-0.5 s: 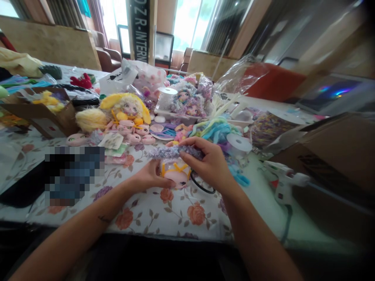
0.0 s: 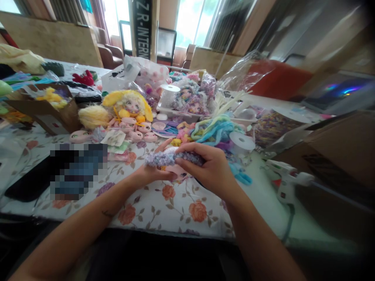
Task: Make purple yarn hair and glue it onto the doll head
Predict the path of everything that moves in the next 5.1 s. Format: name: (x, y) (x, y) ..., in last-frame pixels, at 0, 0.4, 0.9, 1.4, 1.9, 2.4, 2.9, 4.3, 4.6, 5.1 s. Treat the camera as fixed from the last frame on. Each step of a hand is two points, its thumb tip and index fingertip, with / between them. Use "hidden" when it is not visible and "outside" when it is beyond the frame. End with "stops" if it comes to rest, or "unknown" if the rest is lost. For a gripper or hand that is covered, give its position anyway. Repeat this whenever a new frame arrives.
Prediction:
left hand: (175, 175)/(175, 145) (176, 175)/(175, 140) (175, 172)/(173, 141) (174, 172)/(172, 141) (174, 172)/(174, 141) (174, 170)/(173, 142) (174, 166)/(173, 144) (169, 159)/(177, 147) (170, 162)/(177, 148) (171, 158)/(175, 149)
right hand: (178, 158)/(176, 154) (181, 158)/(180, 155) (183, 157)/(180, 154) (184, 159)/(177, 158) (191, 160)/(180, 156) (187, 165)/(175, 161) (181, 173)/(182, 157) (172, 181)/(179, 146) (178, 175)/(182, 145) (186, 158)/(180, 151)

